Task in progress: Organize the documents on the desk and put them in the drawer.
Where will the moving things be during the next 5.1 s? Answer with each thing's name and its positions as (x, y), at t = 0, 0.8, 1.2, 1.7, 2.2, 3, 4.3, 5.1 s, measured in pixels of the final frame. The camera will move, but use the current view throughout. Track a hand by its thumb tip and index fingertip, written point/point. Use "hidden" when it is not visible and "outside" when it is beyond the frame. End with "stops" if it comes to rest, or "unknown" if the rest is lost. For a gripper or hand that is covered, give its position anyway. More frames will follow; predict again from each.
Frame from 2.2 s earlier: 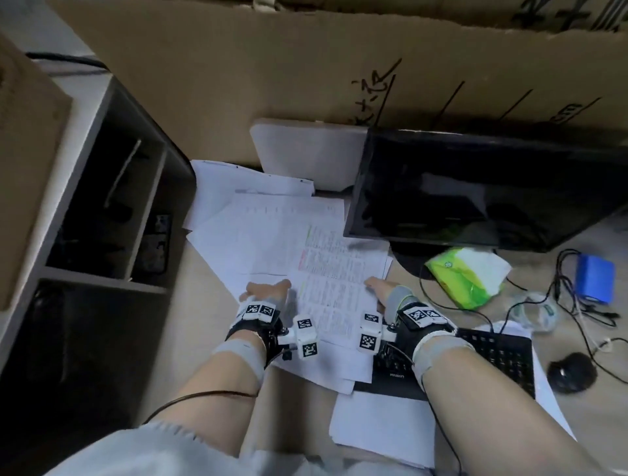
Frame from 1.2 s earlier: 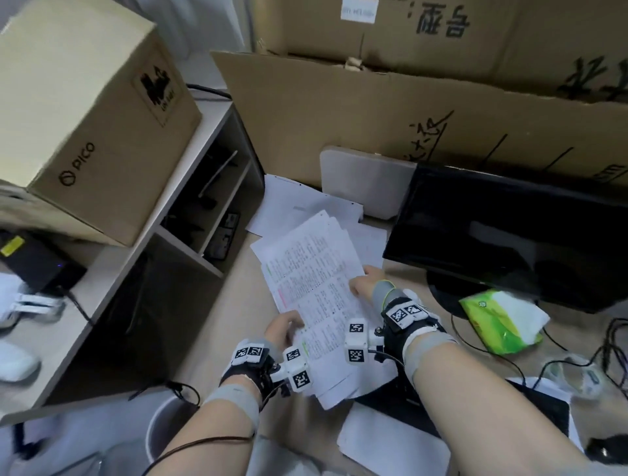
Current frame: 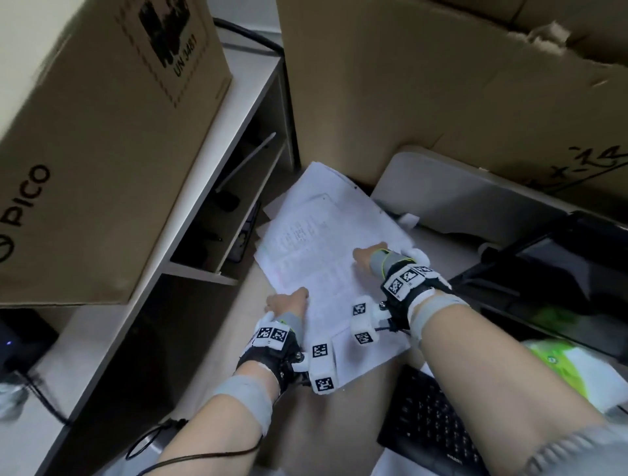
stack of printed documents: (329, 275) (331, 285) (335, 312) (366, 222) (394, 256) (369, 271) (357, 268) (374, 292)
left hand: (306, 296)/(289, 306) (299, 290)/(296, 299) (313, 318)/(308, 313) (325, 275)/(322, 253) (333, 290)/(333, 286) (315, 270)/(315, 264) (314, 276)/(311, 254) (353, 307)/(341, 301)
right hand: (357, 249)/(381, 249) (379, 270)/(381, 263) (356, 318)/(364, 314) (395, 275)/(405, 263) (415, 300)/(417, 284) (405, 281)/(414, 271) (393, 284)/(388, 266) (405, 308)/(406, 299)

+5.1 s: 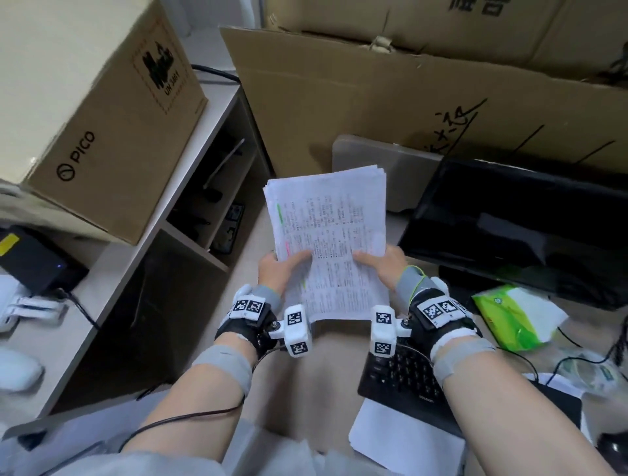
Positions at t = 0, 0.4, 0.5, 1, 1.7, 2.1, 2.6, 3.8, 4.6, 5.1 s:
stack of printed documents: (329, 243) (368, 307) (371, 316) (389, 380) (359, 379) (336, 358) (323, 347) (349, 392) (344, 386) (322, 360)
loose white sheets with a paragraph of text: (404, 440) (404, 440) (404, 440) (435, 442) (414, 423) (413, 422) (409, 433) (353, 374) (345, 374) hidden
left hand: (311, 254)/(303, 252) (345, 331)/(340, 325) (348, 338)/(342, 332) (360, 393)/(349, 383) (335, 398)/(318, 385) (312, 383)/(301, 378) (300, 377)/(293, 373) (325, 409)/(321, 401) (302, 402)/(306, 381) (281, 375)/(278, 353)
right hand: (354, 254)/(357, 249) (389, 314)/(390, 310) (402, 325)/(401, 329) (432, 443)/(447, 462) (416, 434)/(425, 449) (446, 459)/(460, 457) outside/(463, 470) (379, 445)/(386, 431) (379, 433)/(378, 416) (352, 396)/(359, 382)

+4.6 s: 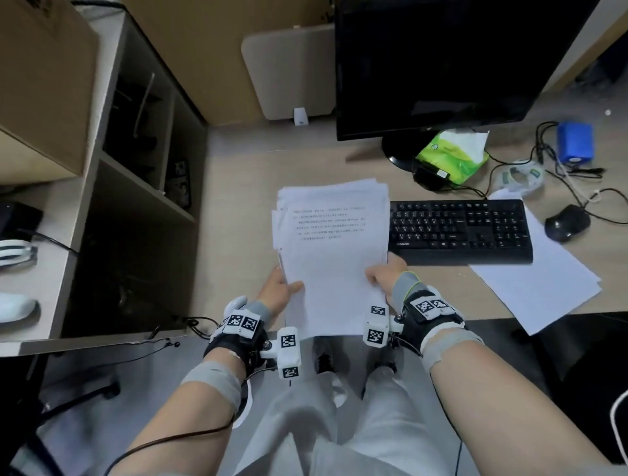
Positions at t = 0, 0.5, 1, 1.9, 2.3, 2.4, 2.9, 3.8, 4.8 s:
stack of printed documents: (332, 257) (303, 237) (347, 236) (468, 267) (459, 263) (455, 262) (439, 254) (430, 253) (251, 149)
loose blank white sheets: (542, 277) (542, 277) (542, 277) (556, 264) (561, 258) (562, 257) outside (436, 243) hidden
left hand: (301, 284)/(299, 269) (272, 263)/(263, 246) (316, 248)/(306, 238) (467, 266)/(432, 274) (451, 269)/(429, 274) (448, 267)/(423, 273) (420, 258)/(402, 263) (418, 258)/(401, 259) (237, 184)/(231, 175)
right hand: (373, 279)/(369, 269) (339, 254)/(341, 244) (387, 243)/(386, 237) unknown

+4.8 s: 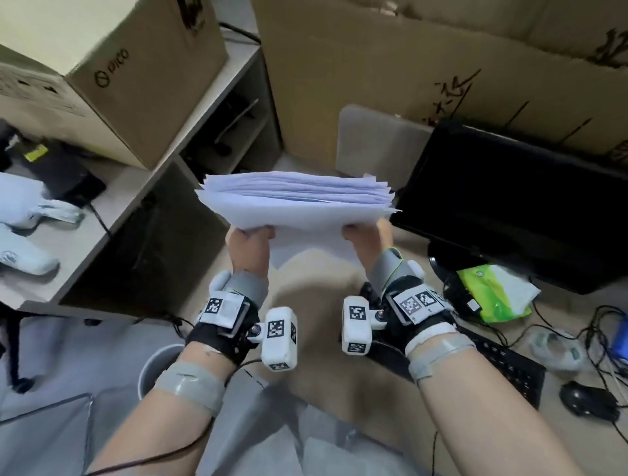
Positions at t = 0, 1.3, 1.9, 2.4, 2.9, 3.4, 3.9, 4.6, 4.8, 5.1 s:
stack of printed documents: (299, 211) (305, 240) (310, 245) (287, 208) (272, 173) (253, 175) (253, 175) (250, 181) (250, 182) (241, 174)
left hand: (272, 235)/(270, 227) (284, 260)/(280, 259) (281, 235)/(280, 238) (257, 216)/(252, 227) (235, 220)/(243, 228) (231, 219)/(245, 228) (239, 219)/(248, 224) (238, 225)/(243, 222) (235, 222)/(242, 224) (250, 223)/(256, 222)
right hand: (340, 231)/(343, 226) (330, 248)/(331, 250) (330, 257)/(329, 252) (314, 217)/(314, 221) (289, 184)/(291, 191) (245, 180)/(250, 188) (255, 185)/(251, 182) (255, 162)/(258, 173) (263, 168)/(268, 175) (268, 178)/(271, 183)

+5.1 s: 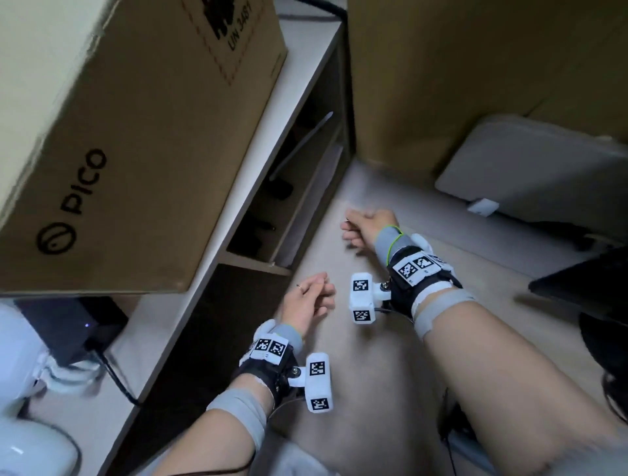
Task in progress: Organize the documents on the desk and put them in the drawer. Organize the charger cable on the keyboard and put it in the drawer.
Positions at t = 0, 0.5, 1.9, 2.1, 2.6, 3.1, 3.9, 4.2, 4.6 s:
green tissue pack: outside outside outside outside (499, 341) (507, 331) (502, 334) stops
left hand: (323, 281)/(328, 276) (457, 389)/(458, 388) outside outside (529, 383)/(490, 365) (545, 374)/(528, 372) outside outside outside
right hand: (344, 214)/(348, 223) (530, 390)/(521, 385) outside outside outside outside outside outside outside

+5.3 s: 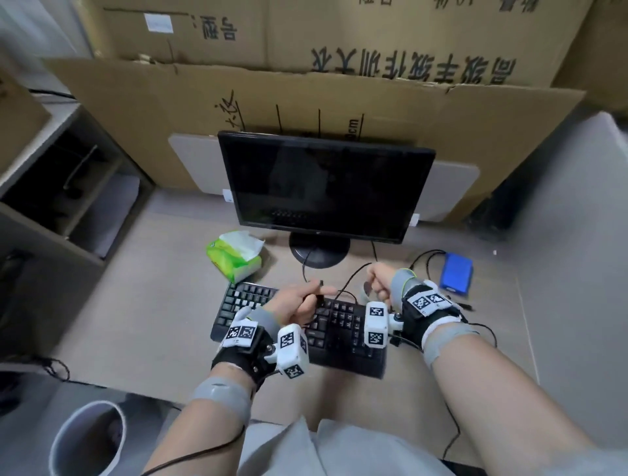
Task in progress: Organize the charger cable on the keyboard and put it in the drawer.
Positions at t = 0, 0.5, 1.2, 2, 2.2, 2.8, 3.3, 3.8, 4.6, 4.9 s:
black charger with cable: (320, 294) (294, 255) (323, 241) (324, 232) (338, 244) (334, 269) (347, 260) (350, 271) (339, 282) (331, 284)
left hand: (315, 281)/(334, 292) (311, 244)/(327, 253) (335, 225)/(355, 250) (345, 216)/(363, 248) (325, 204)/(352, 230) (370, 285)/(353, 299) (369, 270)/(361, 278) (364, 275)/(357, 281) (350, 263)/(358, 283) (332, 260)/(341, 278)
right hand: (371, 280)/(377, 276) (328, 272)/(331, 291) (355, 252)/(352, 266) (358, 253)/(358, 268) (355, 268)/(349, 273) (378, 280)/(375, 286) (385, 291)/(387, 294) (386, 288)/(381, 290) (358, 277)/(349, 272) (353, 285)/(357, 289)

